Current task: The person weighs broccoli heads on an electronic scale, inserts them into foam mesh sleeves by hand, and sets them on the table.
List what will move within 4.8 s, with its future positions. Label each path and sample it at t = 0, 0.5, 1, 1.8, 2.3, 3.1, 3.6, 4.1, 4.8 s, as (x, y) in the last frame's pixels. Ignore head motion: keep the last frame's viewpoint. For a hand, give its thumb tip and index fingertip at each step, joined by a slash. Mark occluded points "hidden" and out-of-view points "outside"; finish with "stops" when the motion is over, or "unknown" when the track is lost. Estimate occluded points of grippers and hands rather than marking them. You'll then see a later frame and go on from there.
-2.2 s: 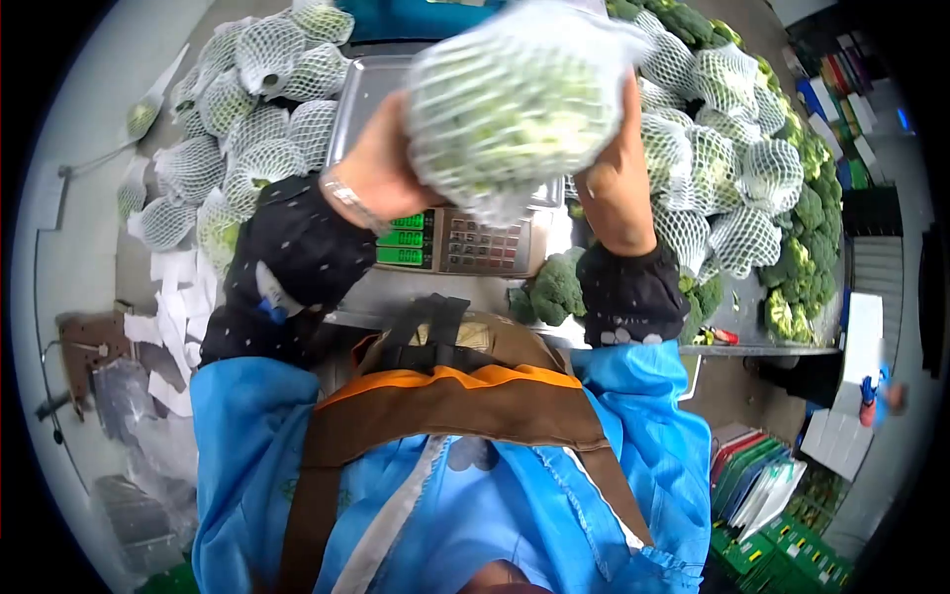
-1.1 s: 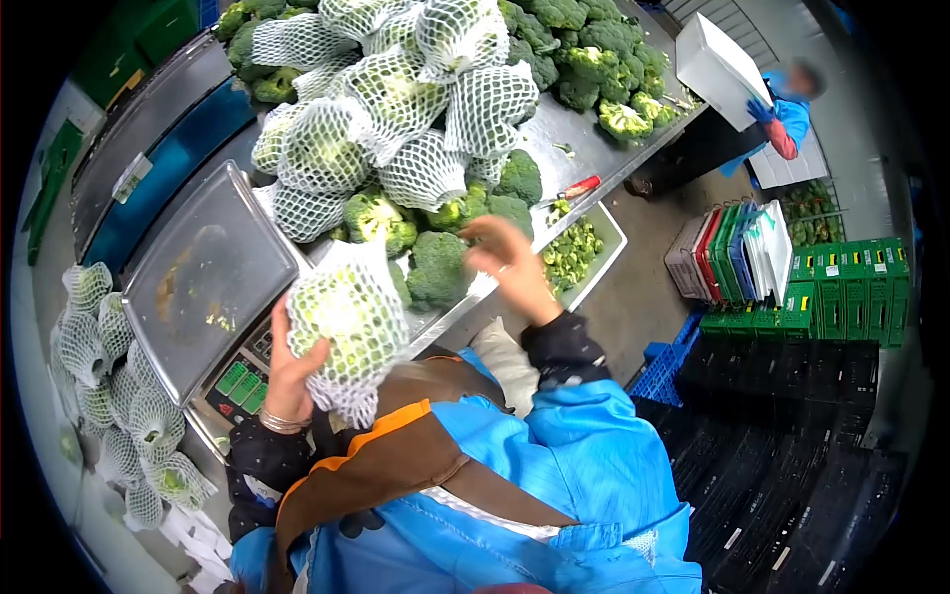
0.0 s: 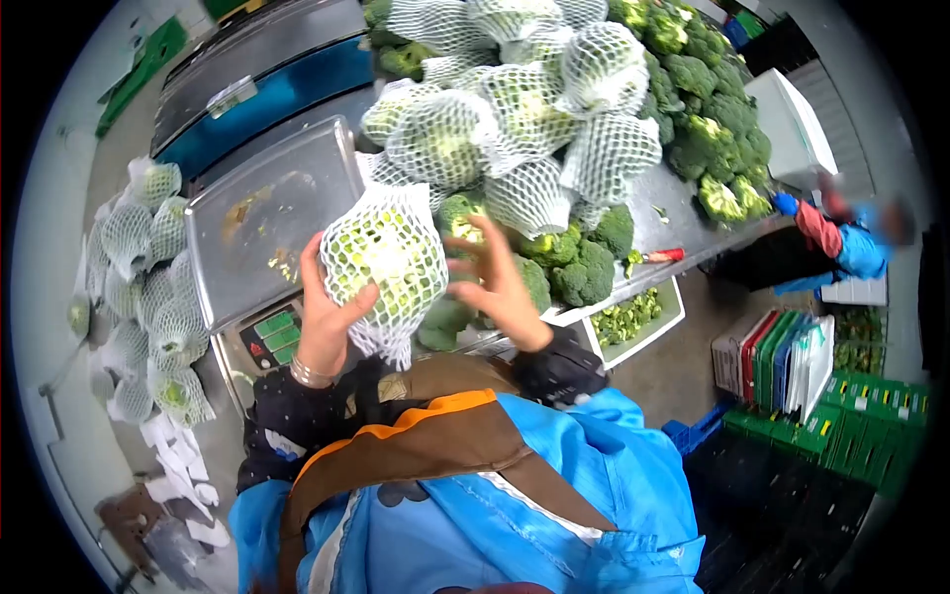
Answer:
broccoli in white foam mesh: (383, 267) (628, 257) (659, 229) (666, 233) stops
broccoli head: hidden hidden hidden (688, 145) (357, 230) (257, 252) (257, 252) (257, 252) (492, 263)
white foam mesh sleeve: hidden hidden hidden hidden hidden hidden hidden (178, 464) (151, 436)
left hand: (376, 290)/(335, 236) (427, 356)/(440, 306) (782, 570)/(791, 520) (378, 299)/(374, 286) (308, 215)/(334, 154) (175, 354)/(163, 343) (199, 477)/(182, 470) (197, 446)/(183, 437) (127, 423)/(115, 427)
right hand: (456, 288)/(463, 230) (668, 266)/(631, 241) (680, 212)/(703, 204) (698, 144)/(713, 139) (406, 243)/(369, 152) (456, 249)/(454, 233) (386, 264)/(384, 253) (281, 298)/(262, 220) (494, 308)/(510, 254)

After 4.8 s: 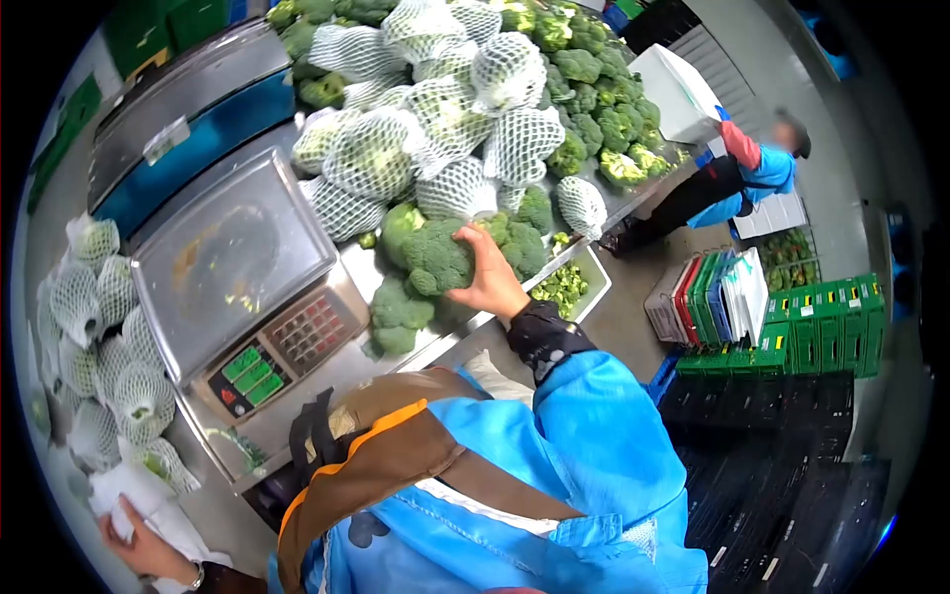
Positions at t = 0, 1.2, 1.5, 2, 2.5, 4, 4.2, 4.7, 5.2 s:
broccoli head: hidden (610, 119) (394, 117) (229, 263) (229, 263) (229, 263) (229, 263) (314, 399) (246, 377)
white foam mesh sleeve: (145, 512) (282, 374) (287, 383) (237, 362) (261, 357) (299, 360) (271, 279) (317, 390) (249, 367)
left hand: (117, 503)/(107, 512) (258, 379)/(251, 346) (270, 387)/(250, 355) (218, 351)/(196, 332) (240, 350)/(221, 324) (255, 370)/(243, 369) (216, 294)/(209, 290) (252, 373)/(282, 351) (219, 388)/(226, 357)
right hand: (453, 291)/(458, 238) (619, 128)/(617, 125) (420, 153)/(431, 82) (218, 336)/(194, 294) (231, 313)/(223, 300) (342, 321)/(345, 308) (311, 252)/(299, 210) (340, 321)/(318, 314) (350, 391)/(296, 365)

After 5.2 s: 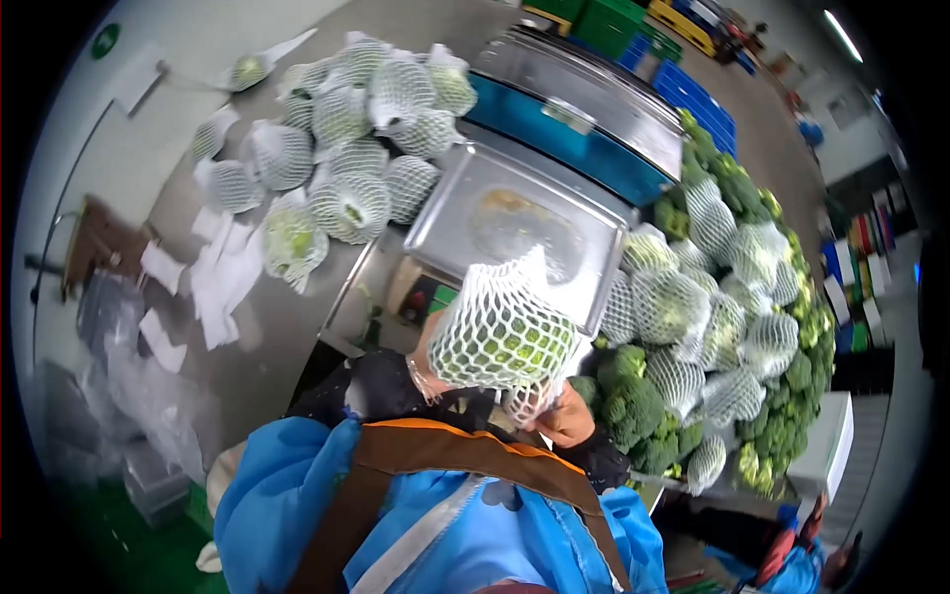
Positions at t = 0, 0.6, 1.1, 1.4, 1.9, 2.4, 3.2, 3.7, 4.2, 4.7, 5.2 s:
broccoli head: (500, 334) (291, 141) (322, 83) (322, 83) hidden hidden hidden hidden hidden hidden hidden
white foam mesh sleeve: (503, 330) (291, 142) (322, 83) (322, 83) hidden hidden hidden hidden hidden hidden hidden
broccoli in white foam mesh: (292, 239) (292, 239) (285, 220) (291, 194) hidden hidden hidden hidden hidden hidden hidden
broccoli in white foam mesh: (352, 206) (352, 206) (348, 200) (342, 167) hidden hidden hidden hidden hidden hidden hidden
broccoli in white foam mesh: (411, 187) (411, 187) (405, 173) (415, 162) (402, 185) stops
broccoli in white foam mesh: (721, 330) (721, 330) hidden hidden hidden hidden (719, 328) (744, 339) (320, 111) (240, 130) hidden
broccoli in white foam mesh: (769, 343) (769, 343) (769, 343) (769, 343) (769, 343) (769, 343) (769, 343) (773, 349) (728, 282) (691, 178) (265, 71)
left hand: (464, 308)/(494, 303) (263, 164)/(275, 160) (334, 214)/(298, 191) (322, 157)/(299, 148) (374, 50)/(360, 13) (452, 209)/(470, 178) (725, 340)/(740, 287) (732, 356)/(752, 316) (310, 105)/(274, 104) (241, 143)/(216, 119) (263, 135)/(251, 111)
right hand: (541, 423)/(532, 370) (467, 351)/(469, 340) (372, 224)/(373, 158) (343, 174)/(352, 131) (313, 186)/(320, 145) (531, 385)/(538, 376) (784, 364)/(802, 369) (778, 363)/(790, 358) (726, 289)/(755, 294) (670, 195)/(699, 166) (268, 97)/(285, 78)

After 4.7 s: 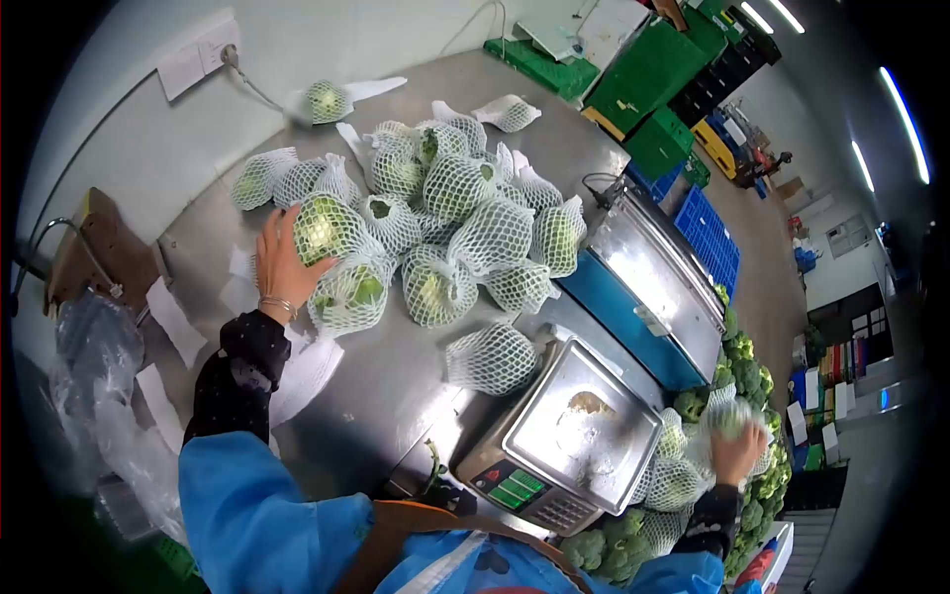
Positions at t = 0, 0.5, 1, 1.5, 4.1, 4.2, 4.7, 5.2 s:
broccoli in white foam mesh: (733, 423) (377, 158) hidden hidden hidden hidden hidden hidden
broccoli in white foam mesh: hidden hidden (724, 500) (713, 518) hidden hidden hidden hidden
broccoli in white foam mesh: hidden hidden hidden hidden (583, 372) (489, 302) hidden hidden
broccoli in white foam mesh: hidden hidden hidden hidden (640, 430) (561, 348) hidden hidden
left hand: (329, 255)/(300, 206) (351, 242)/(344, 204) (620, 435)/(645, 386) (692, 505)/(705, 488) (577, 377)/(572, 339) (486, 303)/(474, 256) (375, 240)/(376, 212) (666, 508)/(685, 493)
right hand: (716, 436)/(743, 419) (377, 204)/(401, 183) (697, 515)/(741, 500) (692, 530)/(709, 528) (666, 434)/(659, 413) (611, 336)/(586, 317) (577, 406)/(593, 378) (662, 537)/(693, 521)

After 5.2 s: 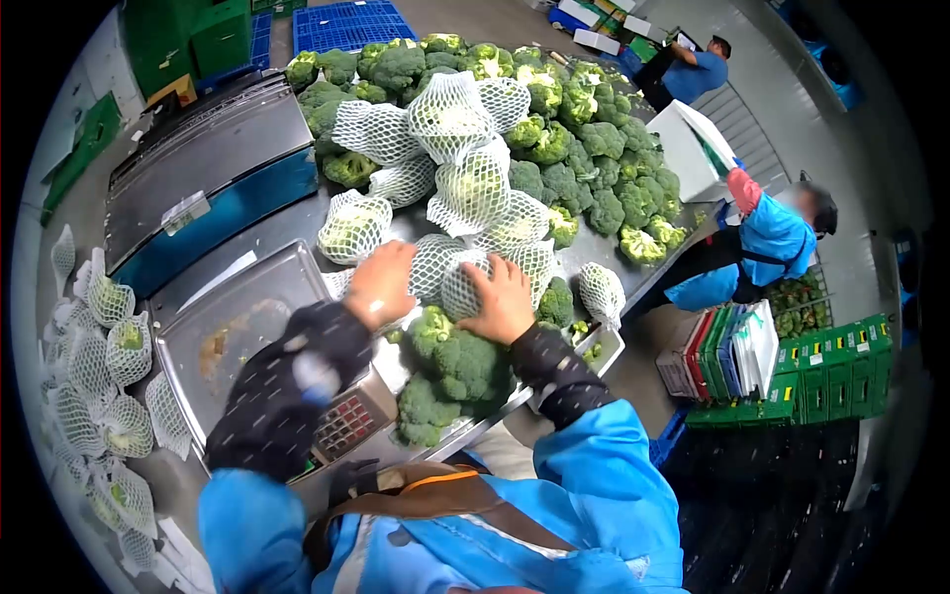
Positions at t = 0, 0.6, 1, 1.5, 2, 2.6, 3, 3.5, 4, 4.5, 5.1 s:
broccoli in white foam mesh: (432, 267) (457, 266) (160, 419) (80, 493) (84, 489) hidden hidden hidden hidden hidden hidden
broccoli in white foam mesh: (472, 285) (545, 268) (288, 337) hidden hidden hidden hidden hidden hidden hidden hidden
broccoli in white foam mesh: (450, 116) (450, 116) (450, 116) (450, 116) (450, 116) (450, 116) (428, 193) (419, 202) (54, 423) hidden hidden
broccoli in white foam mesh: (472, 189) (472, 189) (472, 189) (472, 189) (471, 187) (470, 185) (432, 286) (146, 557) (93, 518) (100, 512) hidden
broccoli in white foam mesh: (515, 221) (515, 221) (515, 221) (515, 221) (515, 221) (515, 221) hidden hidden hidden hidden (494, 227)
left hand: (407, 298)/(407, 256) (458, 256)/(452, 232) (131, 425)/(140, 391) (103, 491)/(78, 484) (116, 508)/(95, 501) (442, 209)/(416, 216) (393, 256)/(431, 248) (135, 581)/(132, 564) unknown
right hand: (467, 314)/(479, 255) (582, 273)/(554, 258) (345, 339)/(310, 307) unknown

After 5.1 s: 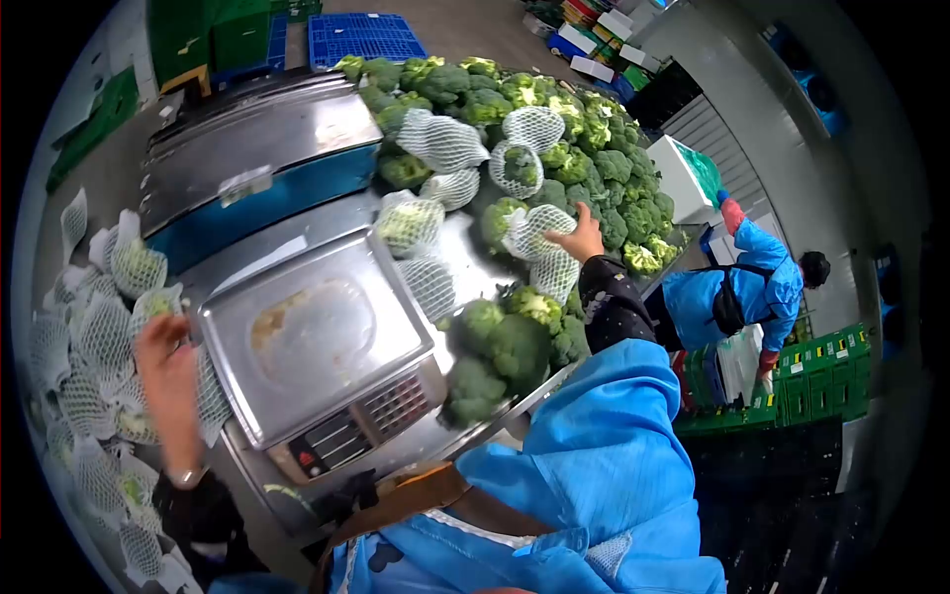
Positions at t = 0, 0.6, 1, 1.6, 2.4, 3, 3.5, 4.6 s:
broccoli in white foam mesh: (408, 223) (419, 216) (454, 190) hidden hidden hidden hidden hidden
broccoli in white foam mesh: (537, 232) (531, 234) (550, 196) (60, 322) hidden hidden hidden hidden
broccoli in white foam mesh: (441, 140) (441, 140) (441, 140) (441, 140) (441, 140) (442, 139) (429, 172) hidden
broccoli in white foam mesh: (554, 275) (554, 275) (554, 275) (554, 275) (555, 264) (555, 255) (556, 251) hidden
left hand: (194, 358)/(172, 314) (432, 232)/(411, 202) (442, 207)/(424, 155) unknown
right hand: (543, 235)/(576, 200) (554, 243)/(553, 215) (574, 199)/(553, 193) (64, 304)/(66, 305) (501, 246)/(532, 209) (543, 277)/(560, 245) (542, 268)/(559, 243) unknown

